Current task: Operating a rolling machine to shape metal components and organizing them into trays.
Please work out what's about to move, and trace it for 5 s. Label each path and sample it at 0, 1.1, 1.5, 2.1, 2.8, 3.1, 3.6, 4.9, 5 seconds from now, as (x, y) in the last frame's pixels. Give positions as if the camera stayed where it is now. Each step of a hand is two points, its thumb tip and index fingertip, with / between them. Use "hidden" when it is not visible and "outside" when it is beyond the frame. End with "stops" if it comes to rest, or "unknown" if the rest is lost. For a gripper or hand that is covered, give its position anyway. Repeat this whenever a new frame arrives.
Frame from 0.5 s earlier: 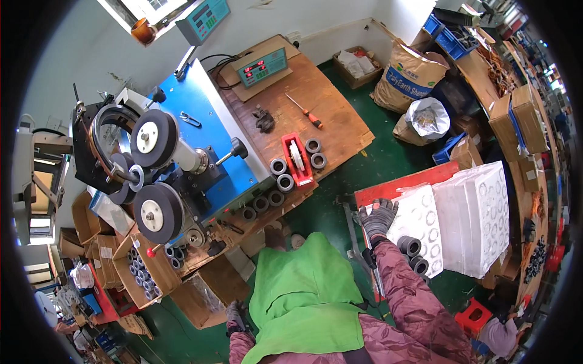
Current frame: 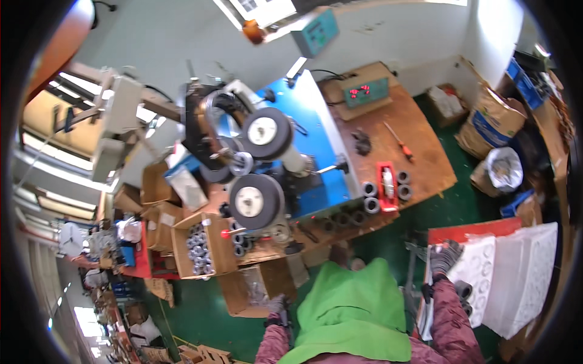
left hand: (280, 297)/(280, 297) (278, 304)/(280, 305) (275, 299)/(277, 300) (270, 288)/(273, 288) (272, 294)/(277, 293) (277, 296)/(282, 296) (283, 313)/(282, 311) (259, 338)/(261, 338) (255, 334)/(257, 334)
right hand: (431, 247)/(444, 241) (430, 244)/(444, 238) (431, 242)/(444, 238) (430, 241)/(443, 236) (431, 239)/(443, 234) (431, 238)/(443, 231) (430, 238)/(445, 230) (319, 256)/(320, 236) (317, 254)/(318, 236)

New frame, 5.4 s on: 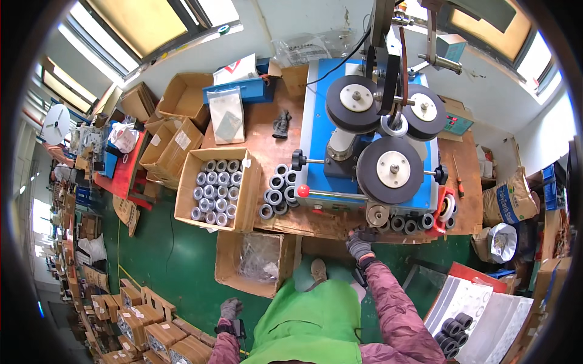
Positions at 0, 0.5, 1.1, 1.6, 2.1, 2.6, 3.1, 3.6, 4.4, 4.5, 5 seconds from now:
small dark scissors: (352, 236) (377, 255) (449, 275) (419, 268) (407, 268) (413, 285) (432, 279) (430, 274) hidden hidden hidden
left hand: (237, 300)/(237, 297) (281, 285)/(280, 281) (350, 240)/(355, 242) (303, 253)/(309, 254) (225, 266)/(246, 268) (279, 246)/(286, 250) (313, 206)/(323, 209) (311, 203)/(322, 206) (315, 202)/(328, 205) stops
right hand: (347, 240)/(352, 234) (371, 261)/(372, 252) (450, 277)/(450, 276) (426, 272)/(426, 270) (406, 264)/(405, 263) (410, 284)/(411, 283) (428, 280)/(429, 279) (425, 274)/(426, 274) (421, 290)/(421, 290) stops

